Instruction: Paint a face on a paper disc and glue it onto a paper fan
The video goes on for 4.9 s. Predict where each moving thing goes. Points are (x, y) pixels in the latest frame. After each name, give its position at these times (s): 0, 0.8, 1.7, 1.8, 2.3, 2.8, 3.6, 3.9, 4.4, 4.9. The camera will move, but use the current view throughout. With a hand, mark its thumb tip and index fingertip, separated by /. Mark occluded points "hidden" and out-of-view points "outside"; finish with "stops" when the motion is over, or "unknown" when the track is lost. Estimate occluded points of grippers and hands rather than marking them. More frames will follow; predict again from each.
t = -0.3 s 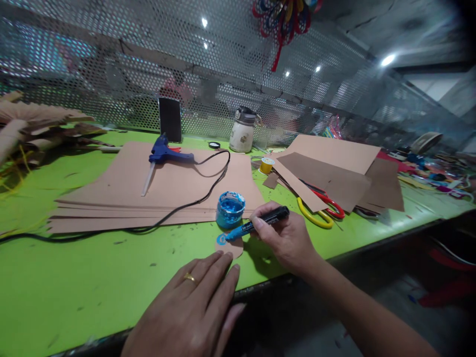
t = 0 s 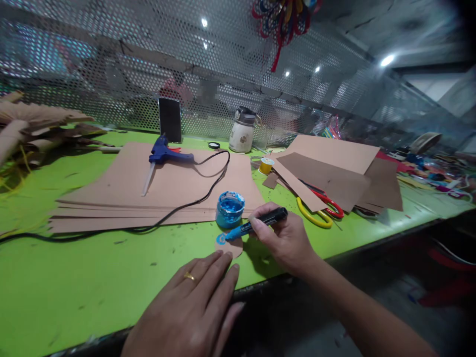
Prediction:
right hand: (253, 222)/(254, 225) (253, 223)/(255, 227) (253, 225)/(254, 227) (254, 224)/(253, 224) (248, 228)/(247, 226) (250, 226)/(250, 225) (247, 229)/(246, 227) (250, 225)/(249, 225) (247, 227)/(247, 225) (251, 223)/(250, 224)

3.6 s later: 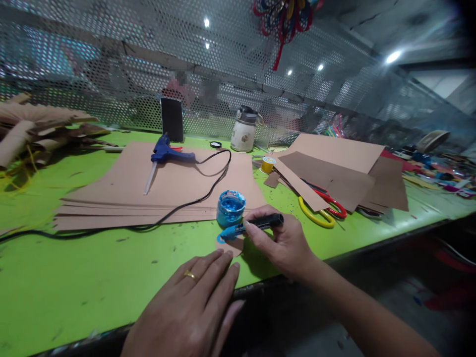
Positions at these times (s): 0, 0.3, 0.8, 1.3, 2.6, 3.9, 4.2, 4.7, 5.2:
right hand: (247, 228)/(246, 226) (250, 223)/(249, 224) (248, 225)/(247, 224) (251, 222)/(250, 223) stops

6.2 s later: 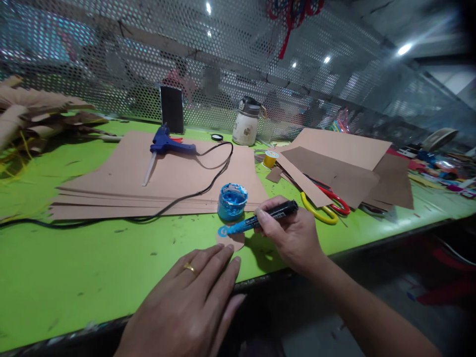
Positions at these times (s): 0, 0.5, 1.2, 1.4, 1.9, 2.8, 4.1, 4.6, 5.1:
black marker with blue paint-covered tip: (262, 218) (261, 219) (261, 218) (260, 221) (259, 222) (259, 220) (267, 216) (284, 199) (248, 177)
right hand: (258, 213)/(258, 217) (256, 215)/(257, 218) (257, 214)/(259, 217) (255, 219)/(256, 221) (254, 220)/(255, 222) (255, 217)/(255, 219) (260, 212)/(261, 214) (290, 187)/(288, 195) (237, 177)/(247, 185)

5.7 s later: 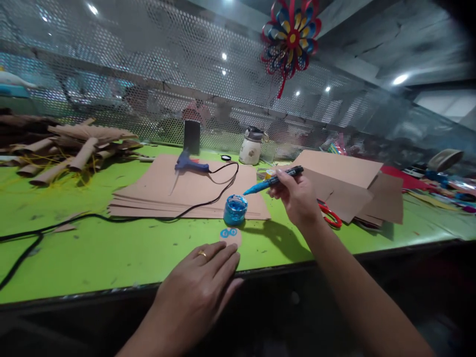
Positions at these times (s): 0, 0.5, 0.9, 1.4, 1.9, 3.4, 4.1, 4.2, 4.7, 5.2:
black marker with blue paint-covered tip: (273, 181) (268, 215) (264, 218) (262, 220) (256, 223) (259, 222) stops
right hand: (276, 172)/(275, 179) (274, 205)/(272, 209) (264, 212)/(265, 215) (262, 215)/(262, 218) (255, 221)/(255, 223) (259, 218)/(260, 221) stops

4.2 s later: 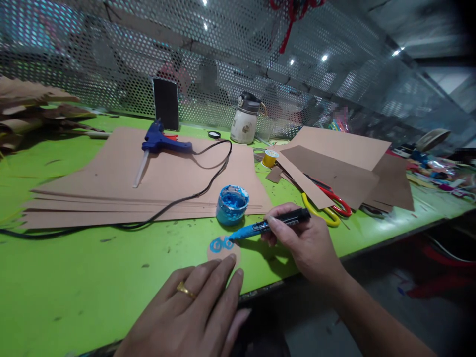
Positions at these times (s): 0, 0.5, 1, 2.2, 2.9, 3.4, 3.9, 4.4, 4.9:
black marker with blue paint-covered tip: (269, 225) (270, 226) (271, 226) (273, 227) (272, 228) (274, 229) (300, 196) (253, 180) (253, 189)
right hand: (268, 220)/(268, 224) (268, 222)/(269, 226) (268, 223)/(269, 227) (269, 223)/(271, 228) (270, 224)/(271, 228) (270, 225)/(272, 228) (303, 186)/(303, 190) (242, 183)/(246, 189) (242, 191)/(245, 195)

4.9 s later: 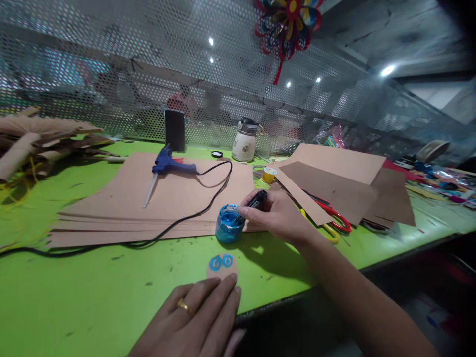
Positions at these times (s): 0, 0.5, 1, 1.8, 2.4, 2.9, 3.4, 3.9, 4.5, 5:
black marker with blue paint-covered tip: (250, 208) (280, 211) (272, 244) (270, 244) (269, 246) (269, 243) (268, 248) (270, 246) stops
right hand: (240, 210)/(244, 214) (283, 199)/(284, 204) (268, 241)/(269, 245) (267, 243)/(268, 246) (265, 246)/(266, 248) (267, 243)/(267, 245) (264, 248)/(264, 249) (267, 245)/(267, 247) stops

